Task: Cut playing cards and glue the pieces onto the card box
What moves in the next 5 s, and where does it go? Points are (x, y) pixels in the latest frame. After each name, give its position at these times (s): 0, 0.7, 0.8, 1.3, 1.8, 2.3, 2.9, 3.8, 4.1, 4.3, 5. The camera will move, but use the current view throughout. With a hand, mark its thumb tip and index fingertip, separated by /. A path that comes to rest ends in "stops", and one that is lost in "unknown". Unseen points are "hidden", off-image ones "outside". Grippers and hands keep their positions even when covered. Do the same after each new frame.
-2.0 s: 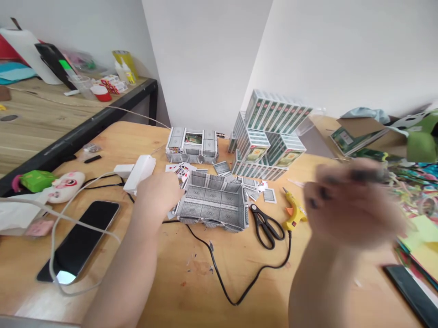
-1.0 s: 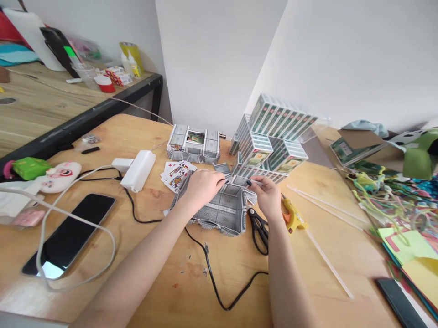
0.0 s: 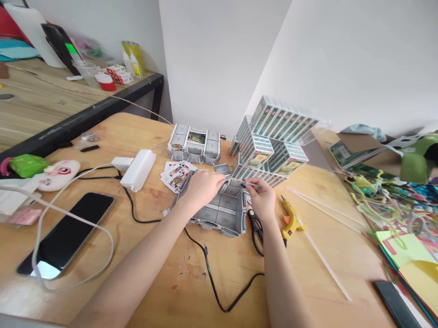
right hand: (247, 184)/(246, 183) (246, 184)/(245, 184) (246, 185)/(245, 184) (248, 185)/(242, 183) (243, 186)/(238, 183) (240, 183)/(232, 182) (245, 186)/(233, 181) stops

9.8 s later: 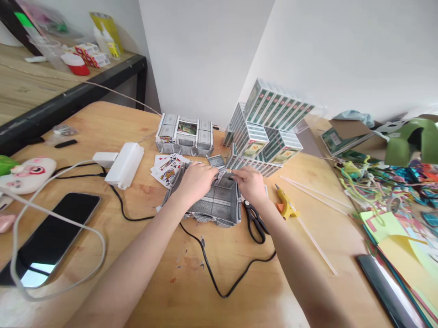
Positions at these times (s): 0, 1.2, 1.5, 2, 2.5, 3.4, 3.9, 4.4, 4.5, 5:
open box made of playing cards: (208, 197) (208, 197) (208, 197) (208, 196) (210, 196) (229, 188) (230, 197) (235, 202) stops
left hand: (215, 177)/(215, 178) (214, 176)/(217, 176) (213, 175)/(217, 177) (216, 176)/(217, 175) (214, 172)/(215, 174) (204, 165)/(206, 167) (208, 169)/(211, 165) (209, 176)/(215, 168) (211, 178)/(220, 172) (212, 182)/(220, 170)
right hand: (234, 175)/(229, 175) (230, 175)/(227, 174) (230, 175)/(226, 178) (231, 172)/(226, 174) (237, 181)/(236, 170) (279, 162)/(271, 143) unknown

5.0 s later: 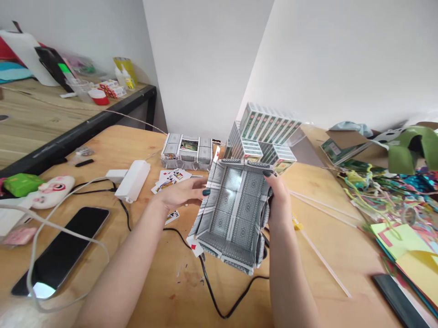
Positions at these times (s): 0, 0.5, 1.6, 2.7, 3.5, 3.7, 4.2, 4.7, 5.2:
open box made of playing cards: (233, 213) (218, 208) (220, 210) (216, 213) (216, 213) (215, 213) (218, 212) (212, 218) (212, 220)
left hand: (210, 195)/(218, 183) (208, 176)/(213, 164) (207, 176)/(207, 163) (192, 176)/(194, 176) (201, 177)/(188, 188) (199, 175)/(195, 178) (205, 172)/(211, 171) (201, 180)/(208, 180) (200, 180)/(204, 176)
right hand: (268, 174)/(259, 163) (247, 180)/(239, 172) (244, 184)/(241, 173) (255, 179)/(252, 163) (253, 175)/(241, 175) (251, 176)/(239, 177) (252, 173)/(242, 186) (233, 183)/(231, 184) (267, 194)/(264, 191)

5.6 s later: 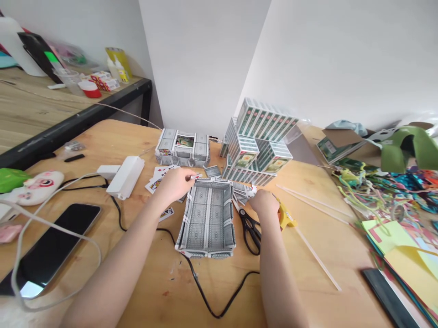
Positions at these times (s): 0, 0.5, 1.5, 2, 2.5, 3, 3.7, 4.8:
small gray cut card piece: (259, 198) (260, 196) (210, 172) (208, 178) (208, 177) (208, 176) (207, 176) (208, 179)
left hand: (195, 179)/(200, 178) (193, 180)/(200, 178) (195, 178)/(202, 176) (197, 177)/(205, 176) (197, 177)/(205, 176) (197, 177)/(205, 176) (197, 178)/(205, 175) (197, 187)/(200, 188)
right hand: (254, 198)/(256, 198) (264, 193)/(265, 187) (219, 174)/(214, 175) (218, 177)/(213, 176) (220, 177)/(215, 177) (218, 175)/(214, 176) (214, 177)/(211, 178) (217, 177)/(213, 181)

